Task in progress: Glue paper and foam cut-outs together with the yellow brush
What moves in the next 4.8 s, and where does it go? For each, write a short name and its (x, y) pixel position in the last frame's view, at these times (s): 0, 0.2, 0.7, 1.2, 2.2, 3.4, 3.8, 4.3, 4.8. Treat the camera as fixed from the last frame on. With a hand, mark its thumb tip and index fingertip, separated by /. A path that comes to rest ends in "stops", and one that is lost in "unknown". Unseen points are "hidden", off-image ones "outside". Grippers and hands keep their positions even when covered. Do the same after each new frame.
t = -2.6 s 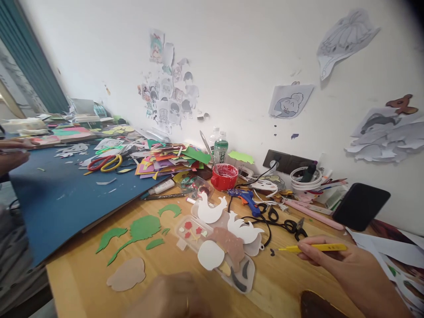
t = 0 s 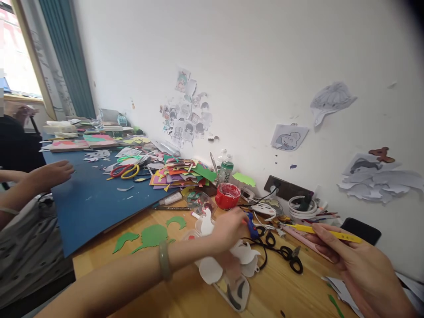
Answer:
red glue bowl with metal spatula: (228, 196) (228, 195) (227, 191) (216, 211) (216, 229) (210, 237) (208, 236) (209, 239) (207, 235)
yellow tweezer-like brush tool: (325, 232) (299, 215) (289, 204) (257, 204) (242, 228) (228, 242) (227, 243) (227, 246) (228, 250)
tiny dark foam cut-out: hidden hidden hidden (226, 211) (216, 240) (212, 258) (211, 259) (210, 251) (211, 258)
left hand: (242, 224)/(245, 223) (221, 193)/(217, 194) (224, 185)/(224, 188) (206, 206)/(199, 220) (195, 231)/(182, 247) (194, 244)/(178, 261) (192, 243)/(177, 260) (190, 244)/(177, 261) (192, 240)/(177, 258)
right hand: (314, 226)/(309, 225) (290, 209)/(290, 209) (281, 198)/(283, 199) (247, 199)/(253, 204) (235, 227)/(237, 232) (226, 246)/(222, 246) (222, 246)/(219, 245) (220, 239)/(225, 245) (224, 244)/(224, 252)

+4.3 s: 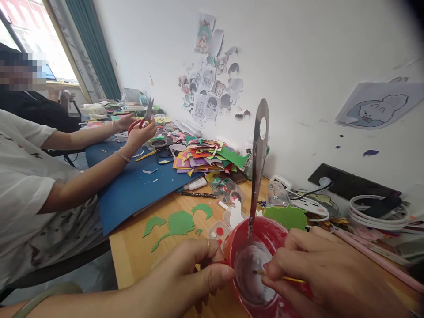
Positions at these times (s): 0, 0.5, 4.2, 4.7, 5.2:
red glue bowl with metal spatula: (262, 268) (260, 264) outside outside outside
tiny dark foam cut-out: (255, 272) (257, 283) hidden hidden hidden
left hand: (232, 268)/(212, 280) (235, 265)/(214, 279) outside outside outside
right hand: (273, 263)/(282, 274) (279, 271)/(280, 284) unknown

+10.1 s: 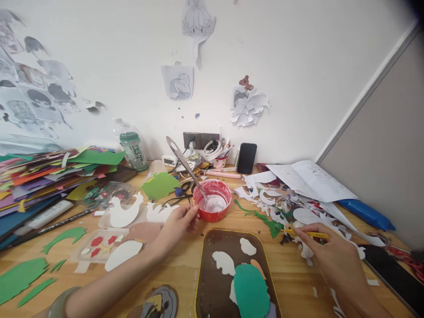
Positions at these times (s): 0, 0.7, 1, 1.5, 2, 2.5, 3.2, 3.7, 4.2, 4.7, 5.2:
right hand: (297, 227)/(301, 231) (296, 228)/(302, 233) (298, 228)/(303, 230) (295, 232)/(301, 235) (295, 233)/(301, 236) (297, 231)/(303, 235) (295, 235)/(300, 239) (299, 234)/(303, 239) (295, 236)/(301, 242) (300, 234)/(305, 239) (298, 235)/(304, 239)

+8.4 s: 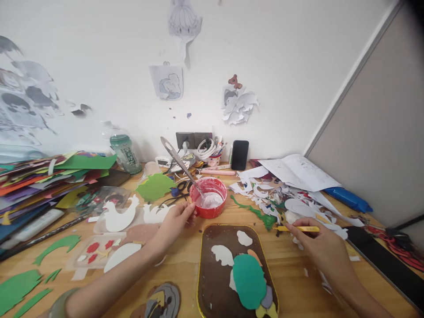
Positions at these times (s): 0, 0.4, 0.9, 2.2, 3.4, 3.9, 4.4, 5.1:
yellow tweezer-like brush tool: (297, 229) (296, 232) (298, 230) hidden outside (107, 165) (260, 214) (210, 223)
tiny dark foam cut-out: hidden hidden hidden hidden hidden (70, 200) (227, 225) (194, 230)

